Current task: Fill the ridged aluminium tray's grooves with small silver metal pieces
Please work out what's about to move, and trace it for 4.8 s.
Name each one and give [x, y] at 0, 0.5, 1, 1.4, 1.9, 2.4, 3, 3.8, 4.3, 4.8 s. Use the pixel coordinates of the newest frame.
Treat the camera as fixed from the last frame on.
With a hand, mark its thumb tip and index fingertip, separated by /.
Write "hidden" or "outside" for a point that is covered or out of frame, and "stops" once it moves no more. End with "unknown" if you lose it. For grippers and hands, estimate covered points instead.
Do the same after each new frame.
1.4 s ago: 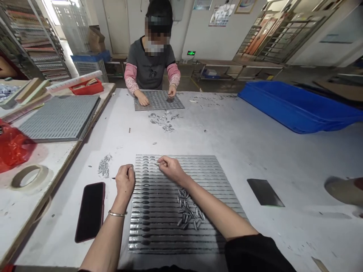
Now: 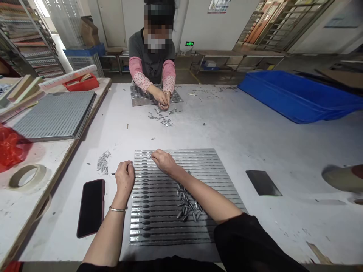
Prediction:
small silver metal piece: hidden [175, 176] [157, 161] [151, 159] hidden hidden hidden hidden hidden hidden
small silver metal piece: hidden hidden hidden hidden hidden hidden hidden [168, 165] [159, 165] [153, 165]
right hand: [154, 158]/[152, 160] [175, 178]/[177, 180] [161, 162]/[158, 165] [154, 161]/[151, 162] [177, 161]/[175, 161] [161, 163]/[160, 164] [162, 160]/[162, 158] [173, 170]/[169, 170] [160, 166]/[159, 168] [155, 167]/[154, 167]

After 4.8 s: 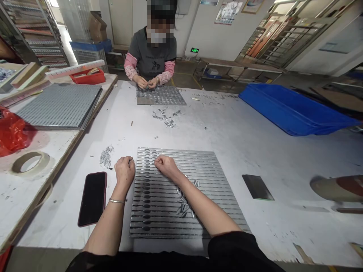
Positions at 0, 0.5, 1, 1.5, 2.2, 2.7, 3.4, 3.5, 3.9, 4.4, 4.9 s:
small silver metal piece: hidden hidden [175, 184] [159, 170] hidden hidden hidden hidden hidden hidden hidden
small silver metal piece: hidden hidden hidden hidden hidden hidden hidden hidden [180, 171] [152, 168] [154, 167]
right hand: [156, 164]/[156, 164] [178, 186]/[178, 189] [178, 187]/[179, 190] [161, 171]/[160, 174] [175, 165]/[176, 167] [166, 172]/[164, 174] [172, 167]/[174, 171] [181, 172]/[182, 175] [186, 176]/[183, 178] [154, 170]/[153, 172] [156, 169]/[154, 170]

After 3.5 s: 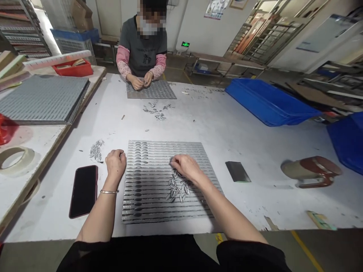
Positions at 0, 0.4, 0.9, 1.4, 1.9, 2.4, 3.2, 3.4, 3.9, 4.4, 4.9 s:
small silver metal piece: hidden [170, 162] [143, 161] [145, 159] hidden hidden hidden hidden hidden hidden hidden
small silver metal piece: hidden hidden hidden hidden [172, 162] [148, 162] [145, 162] hidden hidden hidden hidden
small silver metal piece: hidden hidden hidden hidden hidden hidden hidden hidden [162, 162] [146, 166] hidden
right hand: [170, 162]/[171, 165] [175, 166]/[173, 169] [145, 163]/[144, 165] [147, 162]/[145, 163] [177, 165]/[175, 167] [150, 164]/[149, 165] [146, 162]/[149, 162] [162, 157]/[162, 159] [163, 164]/[162, 165] [148, 166]/[148, 170] [163, 162]/[163, 165]

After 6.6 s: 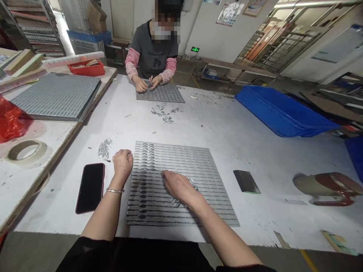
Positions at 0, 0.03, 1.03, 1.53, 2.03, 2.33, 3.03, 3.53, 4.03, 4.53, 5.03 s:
small silver metal piece: [163, 173] [162, 173] [153, 172] hidden hidden hidden hidden hidden hidden hidden hidden
small silver metal piece: hidden hidden hidden hidden [172, 170] [156, 174] hidden hidden hidden hidden hidden
small silver metal piece: hidden hidden hidden hidden hidden hidden [163, 180] [163, 182] [154, 175] hidden hidden
right hand: [166, 180]/[162, 179] [166, 181]/[163, 180] [155, 172]/[156, 178] [173, 169]/[173, 173] [175, 176]/[171, 174] [156, 176]/[157, 177] [166, 183]/[163, 185] [166, 186]/[164, 187] [155, 177]/[154, 180] [159, 173]/[159, 171] [179, 172]/[175, 172]

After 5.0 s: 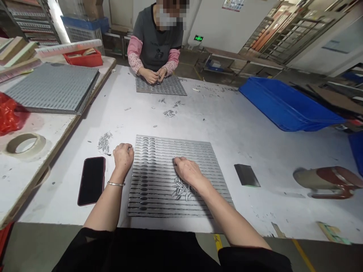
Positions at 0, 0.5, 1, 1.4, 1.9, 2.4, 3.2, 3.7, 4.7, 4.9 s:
small silver metal piece: [174, 161] [157, 168] [155, 169] hidden hidden hidden hidden hidden hidden hidden
small silver metal piece: hidden hidden hidden [179, 161] [158, 177] [154, 176] hidden hidden hidden hidden
small silver metal piece: hidden hidden hidden hidden hidden hidden [181, 167] [153, 180] hidden hidden
right hand: [179, 165]/[175, 166] [162, 170]/[159, 171] [159, 170]/[158, 171] [181, 165]/[177, 164] [161, 183]/[157, 182] [153, 177]/[153, 177] [183, 171]/[181, 171] [154, 182]/[154, 186] [190, 172]/[186, 170] [188, 172]/[187, 172]

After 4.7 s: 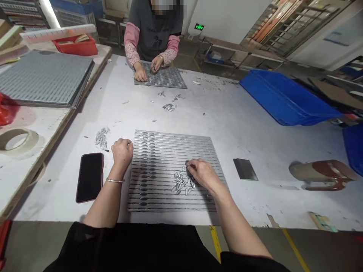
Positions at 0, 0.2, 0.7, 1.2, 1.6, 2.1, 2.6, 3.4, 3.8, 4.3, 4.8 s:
small silver metal piece: [187, 164] [186, 165] [168, 175] [156, 180] [151, 179] hidden hidden hidden hidden hidden hidden
small silver metal piece: hidden hidden hidden hidden hidden [161, 174] [152, 185] hidden hidden hidden hidden
small silver metal piece: hidden hidden hidden hidden hidden hidden hidden [180, 172] [164, 185] [153, 187] [151, 187]
right hand: [189, 167]/[186, 165] [188, 168]/[187, 167] [170, 178]/[168, 178] [157, 182]/[154, 184] [153, 180]/[153, 183] [163, 176]/[163, 176] [156, 187]/[155, 188] [182, 180]/[177, 178] [165, 190]/[163, 195] [157, 190]/[155, 191] [174, 180]/[172, 179]

